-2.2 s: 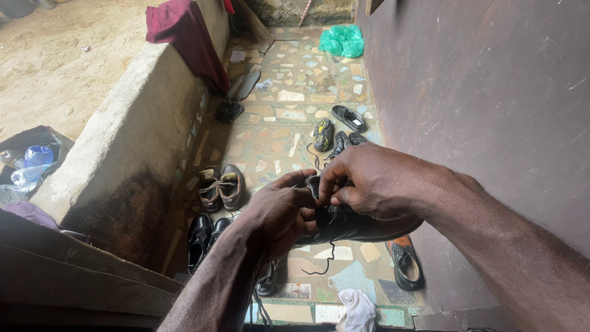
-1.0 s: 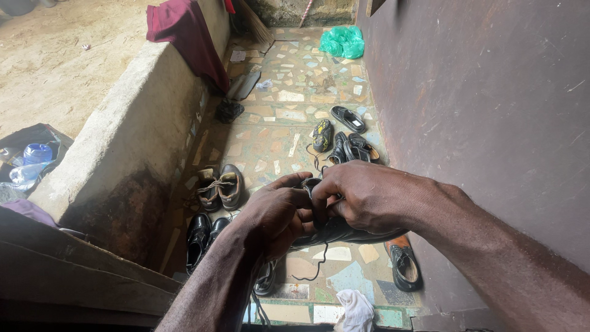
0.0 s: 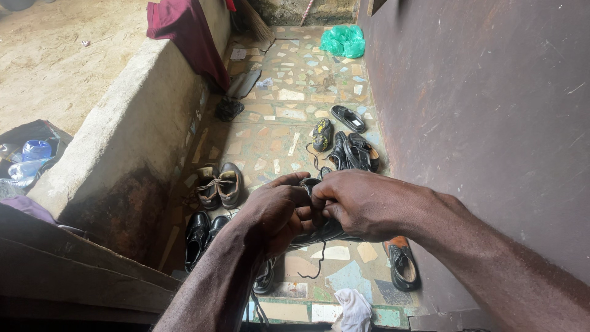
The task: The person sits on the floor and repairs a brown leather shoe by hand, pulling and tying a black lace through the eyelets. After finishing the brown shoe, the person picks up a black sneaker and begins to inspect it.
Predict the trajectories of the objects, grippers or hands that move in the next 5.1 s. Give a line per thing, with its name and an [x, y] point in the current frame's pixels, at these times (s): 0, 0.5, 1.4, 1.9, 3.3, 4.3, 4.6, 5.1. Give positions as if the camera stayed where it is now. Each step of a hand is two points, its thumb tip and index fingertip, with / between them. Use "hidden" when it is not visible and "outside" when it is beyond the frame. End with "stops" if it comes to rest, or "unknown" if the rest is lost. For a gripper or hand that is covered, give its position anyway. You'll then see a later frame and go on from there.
brown and black leather shoe: [334, 231] [336, 225] [334, 227] [334, 226] [338, 225] [333, 213] [328, 226] [333, 245]
black shoelace: [324, 221] [325, 209] [324, 211] [324, 215] [322, 214] [326, 192] [322, 203] [323, 216]
left hand: [307, 201]/[306, 173] [313, 199]/[308, 173] [309, 201]/[305, 173] [310, 201]/[305, 174] [307, 200]/[307, 175] [303, 204]/[298, 176] [303, 199]/[298, 174] [311, 200]/[316, 187]
right hand: [324, 213]/[329, 223] [319, 201]/[326, 201] [318, 203]/[314, 204] [322, 210]/[318, 210] [320, 206]/[313, 207] [335, 177]/[335, 174] [331, 213]/[318, 202] [323, 224]/[334, 221]

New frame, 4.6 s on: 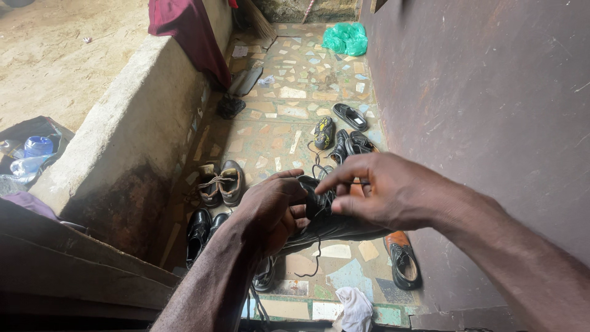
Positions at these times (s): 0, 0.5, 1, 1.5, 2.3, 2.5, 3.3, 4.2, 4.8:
brown and black leather shoe: [330, 224] [335, 243] [339, 248] [344, 248] [326, 265] [332, 264] [335, 264] [328, 252] [328, 242]
black shoelace: [324, 200] [325, 213] [330, 215] [339, 209] [333, 215] [332, 224] [334, 230] [324, 214] [334, 188]
left hand: [305, 196]/[300, 171] [313, 197]/[318, 185] [327, 221]/[327, 192] [324, 225]/[322, 198] [314, 244]/[317, 228] [319, 245]/[318, 235] [323, 250]/[322, 236] [321, 232]/[320, 222] [319, 220]/[316, 215]
right hand: [333, 210]/[320, 199] [325, 222]/[336, 219] [337, 223]/[343, 221] [339, 193]/[334, 201] [333, 200]/[336, 205] [331, 213]/[332, 217] [336, 222]/[338, 223] [322, 218]/[327, 219] [357, 140]/[353, 147]

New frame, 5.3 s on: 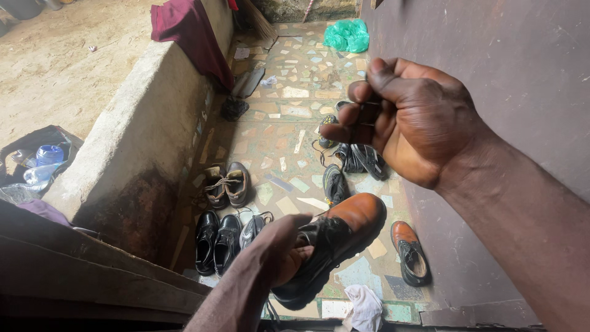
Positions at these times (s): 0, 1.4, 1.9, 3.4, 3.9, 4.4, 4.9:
brown and black leather shoe: [328, 243] [317, 160] [308, 168] [319, 189] [312, 205] [311, 208] [312, 210]
black shoelace: [332, 198] [306, 184] [318, 172] [346, 174] [304, 171] [309, 178] [310, 178]
left hand: [308, 223]/[313, 223] [273, 164]/[279, 152] [272, 168]/[270, 154] [299, 172]/[291, 171] [301, 169]/[296, 171] [296, 172]/[302, 172] [300, 174]/[306, 173]
right hand: [377, 64]/[368, 77] [312, 197]/[325, 195] [352, 138]/[361, 148] [401, 65]/[405, 63] [312, 180]/[315, 182] [319, 186]/[325, 191] [315, 181]/[323, 188]

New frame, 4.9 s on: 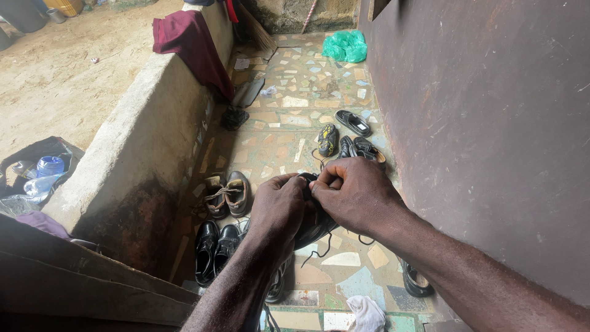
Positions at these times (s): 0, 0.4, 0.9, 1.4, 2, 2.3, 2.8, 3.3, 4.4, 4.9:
brown and black leather shoe: [313, 219] [314, 217] [319, 223] [321, 211] [316, 187] [312, 219] [307, 219] [313, 210] [348, 223] [343, 239]
black shoelace: [311, 187] [308, 184] [312, 186] [341, 143] [310, 196] [315, 204] [322, 217] [332, 194] [340, 180] [328, 202]
left hand: [301, 183]/[307, 182] [299, 178]/[311, 182] [305, 180]/[311, 185] [296, 188]/[299, 194] [282, 177]/[285, 171] [279, 185]/[283, 183] [267, 181]/[270, 192] [288, 173]/[294, 198] [337, 189]/[347, 194] [323, 196]/[332, 208]
right hand: [316, 190]/[324, 197] [313, 186]/[324, 188] [313, 183]/[319, 187] [400, 65]/[397, 67] [316, 224]/[329, 229] [333, 201]/[336, 216] [345, 234]/[351, 251] [344, 169]/[353, 185] [357, 148]/[339, 134] [329, 205]/[328, 188]

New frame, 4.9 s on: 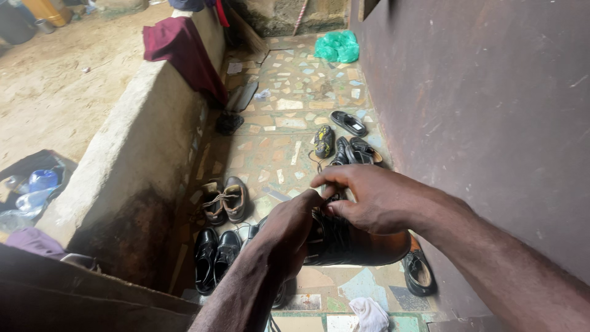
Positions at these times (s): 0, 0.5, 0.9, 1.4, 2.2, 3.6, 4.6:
brown and black leather shoe: [341, 242] [343, 213] [345, 217] [329, 213] [326, 211] [330, 229] [330, 227]
black shoelace: [325, 205] [330, 177] [341, 177] [330, 178] [352, 148] [338, 203] [326, 192]
left hand: [320, 199]/[330, 211] [326, 194]/[337, 182] [353, 203]/[340, 186] [322, 196]/[321, 195] [318, 193]/[318, 194] [329, 198]/[334, 201] [323, 194]/[335, 185]
right hand: [326, 208]/[325, 190] [322, 148]/[341, 166] [335, 140]/[345, 161] [329, 154]/[356, 168] [396, 85]/[398, 111] [330, 192]/[340, 198] [330, 195]/[334, 210]

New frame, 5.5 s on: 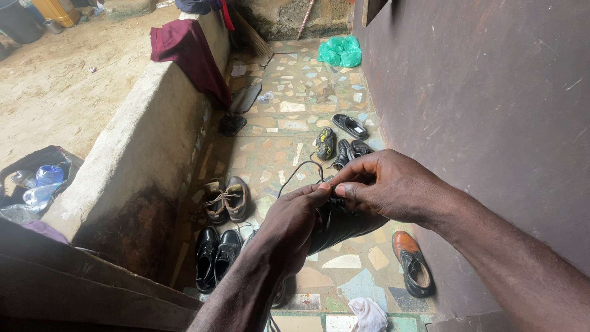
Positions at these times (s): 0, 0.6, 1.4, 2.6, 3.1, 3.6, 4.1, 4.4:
brown and black leather shoe: [334, 226] [330, 241] [334, 230] [330, 214] [328, 218] [327, 217] [323, 220] [324, 223]
black shoelace: [323, 184] [328, 197] [325, 189] [323, 179] [324, 185] [323, 184] [318, 186] [316, 187]
left hand: [327, 186]/[339, 193] [329, 197]/[342, 216] [325, 192]/[333, 205] [321, 182]/[320, 190] [317, 184]/[322, 196] [319, 186]/[327, 199] [314, 190]/[322, 202] [317, 194]/[319, 210]
right hand: [334, 190]/[334, 192] [336, 202]/[345, 209] [336, 194]/[336, 190] [332, 179]/[335, 177] [331, 182]/[330, 183] [330, 189]/[330, 187] [326, 196]/[324, 192] [324, 202]/[323, 198]

